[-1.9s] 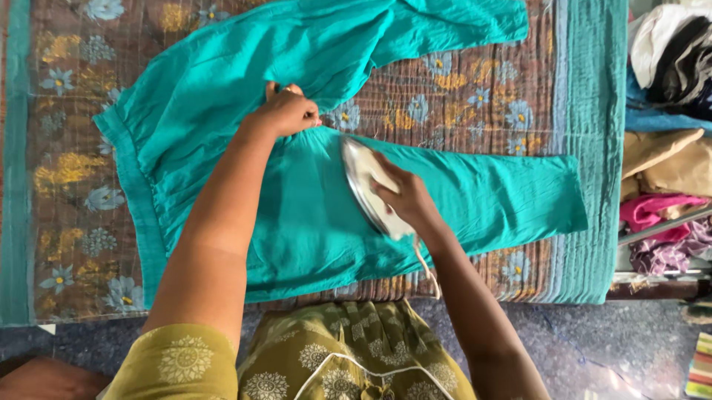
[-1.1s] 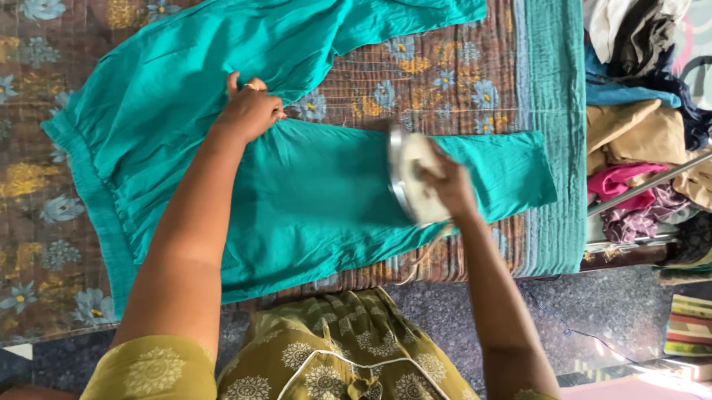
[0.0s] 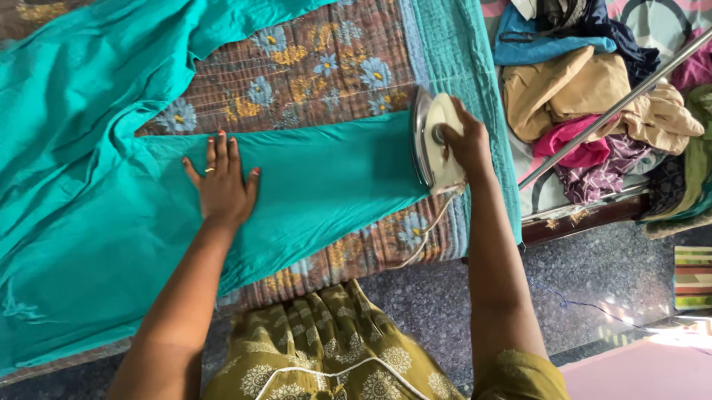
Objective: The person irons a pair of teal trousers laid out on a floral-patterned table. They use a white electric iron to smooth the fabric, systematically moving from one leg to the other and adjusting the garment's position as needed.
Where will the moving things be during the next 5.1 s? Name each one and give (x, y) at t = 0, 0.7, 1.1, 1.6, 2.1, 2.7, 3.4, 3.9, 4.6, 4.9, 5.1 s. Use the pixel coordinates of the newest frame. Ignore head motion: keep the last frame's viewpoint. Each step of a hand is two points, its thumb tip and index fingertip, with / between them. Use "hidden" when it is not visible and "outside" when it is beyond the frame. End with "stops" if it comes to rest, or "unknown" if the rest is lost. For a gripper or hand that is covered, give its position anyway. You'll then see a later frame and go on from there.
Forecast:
teal trousers: (117, 161) (117, 161) (147, 148) (195, 185) (190, 189) (176, 193) (181, 198) (218, 181) (245, 208) (234, 204) (218, 209)
white electric iron: (439, 142) (486, 195) (479, 226) (495, 164) (488, 79) (503, 165) (488, 161) stops
left hand: (255, 169)/(230, 139) (323, 212)/(306, 166) (345, 203)/(344, 196) (380, 274)/(387, 257) (335, 240)/(334, 201) (334, 240)/(327, 216) (348, 245)/(359, 221) (166, 183)/(144, 164) (89, 278)/(101, 259) (42, 255)/(81, 251) (41, 298)/(53, 255)
right hand: (438, 126)/(450, 90) (495, 175)/(515, 151) (503, 208)/(525, 181) (522, 147)/(557, 117) (494, 112)/(503, 89) (494, 194)/(506, 181) (391, 244)/(380, 213) (391, 309)/(385, 288) (303, 274)/(310, 263) (333, 151)/(331, 155) (340, 90)/(350, 71)

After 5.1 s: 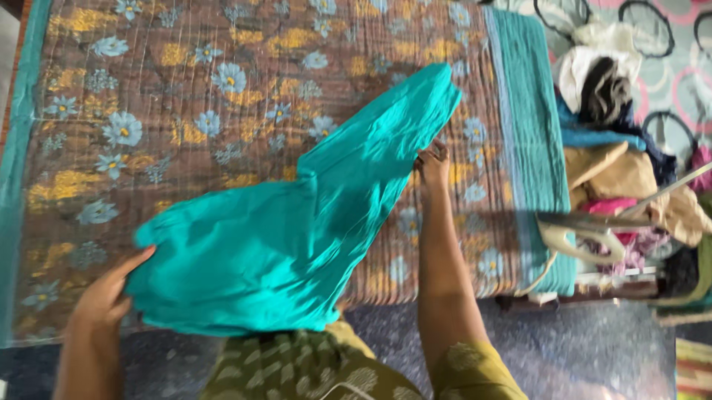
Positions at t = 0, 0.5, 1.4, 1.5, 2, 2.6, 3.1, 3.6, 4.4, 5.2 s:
teal trousers: (295, 233) (266, 224) (308, 203) (312, 206) (324, 236) (306, 241) (299, 223) (299, 223) (294, 222) (288, 223)
white electric iron: (585, 236) (585, 236) (585, 236) (585, 236) (585, 236) (585, 236) (569, 245) (565, 295) (389, 214) (382, 194)
left hand: (132, 285)/(152, 246) (81, 231)/(84, 216) (161, 247)/(165, 239) (164, 258)/(166, 248) (154, 339)/(160, 321) (158, 215)/(143, 211) (197, 219)/(185, 212) (249, 197)/(247, 194) (310, 161)/(305, 159) (305, 158)/(302, 156)
right hand: (421, 153)/(431, 140) (472, 99)/(492, 74) (309, 305)/(308, 269) (307, 311)/(312, 276) (356, 331)/(355, 309) (528, 274)/(548, 276) (554, 256)/(562, 255) (566, 289)/(574, 289) (381, 232)/(380, 194) (372, 210)/(372, 177)

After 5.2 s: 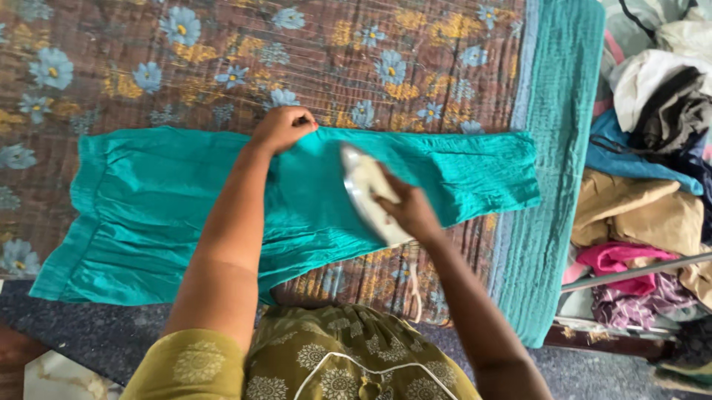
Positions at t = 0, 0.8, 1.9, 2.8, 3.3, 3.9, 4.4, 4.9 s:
teal trousers: (289, 194) (286, 195) (294, 176) (241, 195) (251, 193) (258, 199) (258, 199) (298, 179)
white electric iron: (374, 194) (426, 189) (491, 191) (486, 175) (487, 169) (530, 182) (535, 196) (533, 189)
left hand: (315, 127)/(312, 124) (303, 125)/(300, 123) (482, 120)/(481, 118) (405, 124)/(403, 123) (392, 117)/(395, 121) (436, 161)/(435, 127) (440, 165)/(434, 128) (484, 131)/(486, 125)
right hand: (375, 197)/(382, 160) (423, 184)/(433, 154) (463, 196)/(474, 164) (479, 179)/(488, 143) (481, 162)/(500, 133) (527, 176)/(547, 151) (538, 186)/(568, 166) (529, 184)/(556, 163)

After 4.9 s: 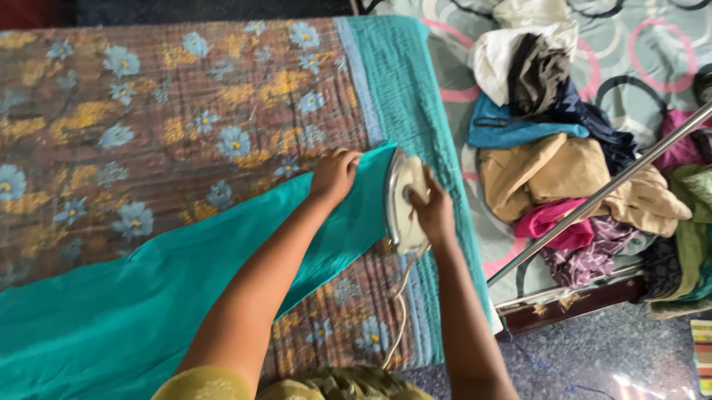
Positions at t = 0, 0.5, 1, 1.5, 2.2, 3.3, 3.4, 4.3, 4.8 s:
teal trousers: (167, 294) (201, 247) (196, 252) (195, 255) (197, 254) (196, 256) (194, 256) (185, 267) (178, 257)
white electric iron: (407, 200) (408, 196) (406, 195) (404, 195) (398, 181) (405, 184) (407, 182) (384, 180) (367, 197)
left hand: (355, 161)/(356, 153) (388, 147)/(392, 143) (379, 129)/(377, 128) (382, 148)/(395, 150) (381, 140)/(380, 133) (383, 140)/(367, 126) (384, 140)/(366, 127) (377, 141)/(352, 125) (368, 124)/(360, 118)
right hand: (410, 193)/(425, 164) (408, 194)/(422, 168) (406, 194)/(419, 167) (404, 195)/(416, 169) (399, 182)/(407, 154) (404, 185)/(414, 157) (408, 182)/(415, 154) (381, 180)/(387, 152) (363, 195)/(372, 166)

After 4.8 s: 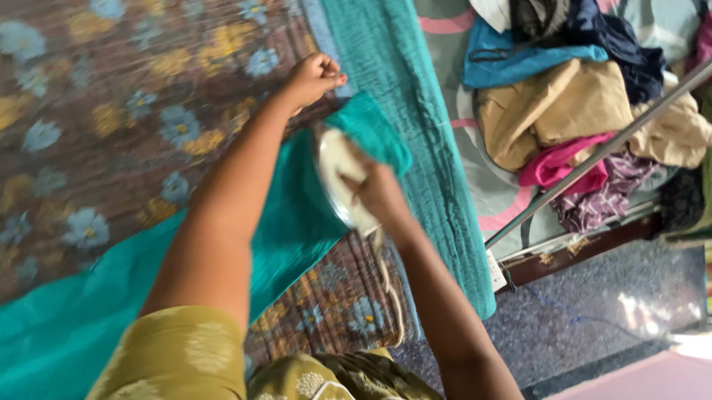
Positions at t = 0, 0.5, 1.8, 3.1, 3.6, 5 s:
teal trousers: (122, 283) (154, 328) (162, 332) stops
white electric iron: (345, 180) (324, 194) (287, 218) (256, 300) (357, 155) (407, 147)
left hand: (342, 80)/(333, 72) (201, 226)/(180, 211) (191, 243)/(170, 218) (167, 259)/(151, 229) (174, 255)/(157, 227) (275, 256)/(241, 227)
right hand: (339, 179)/(347, 142) (321, 191)/(321, 150) (283, 217)/(271, 179) (271, 306)/(249, 275) (347, 151)/(343, 125) (412, 134)/(415, 101)

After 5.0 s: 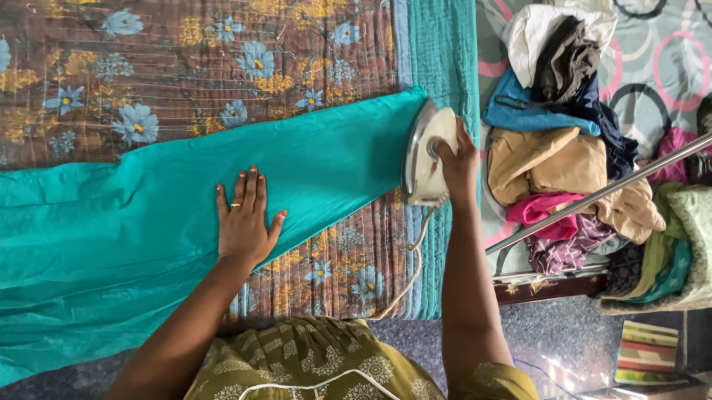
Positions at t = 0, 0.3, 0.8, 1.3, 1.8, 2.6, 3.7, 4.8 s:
teal trousers: (167, 222) (167, 222) (167, 222) (167, 222) (167, 222) (124, 226) (168, 224) (192, 221)
white electric iron: (431, 153) (423, 131) (383, 154) (300, 175) (314, 162) (196, 248) (194, 286) (214, 280)
left hand: (282, 212)/(260, 175) (281, 214)/(260, 176) (273, 212)/(250, 177) (249, 211)/(227, 175) (154, 159)/(121, 140) (119, 160)/(104, 151) (205, 155)/(196, 150) (200, 135)/(189, 138)
right hand: (439, 142)/(451, 116) (436, 115)/(450, 91) (382, 146)/(398, 117) (299, 176)/(305, 143) (315, 153)/(313, 118) (209, 265)/(188, 248) (205, 309)/(190, 278) (221, 296)/(227, 273)

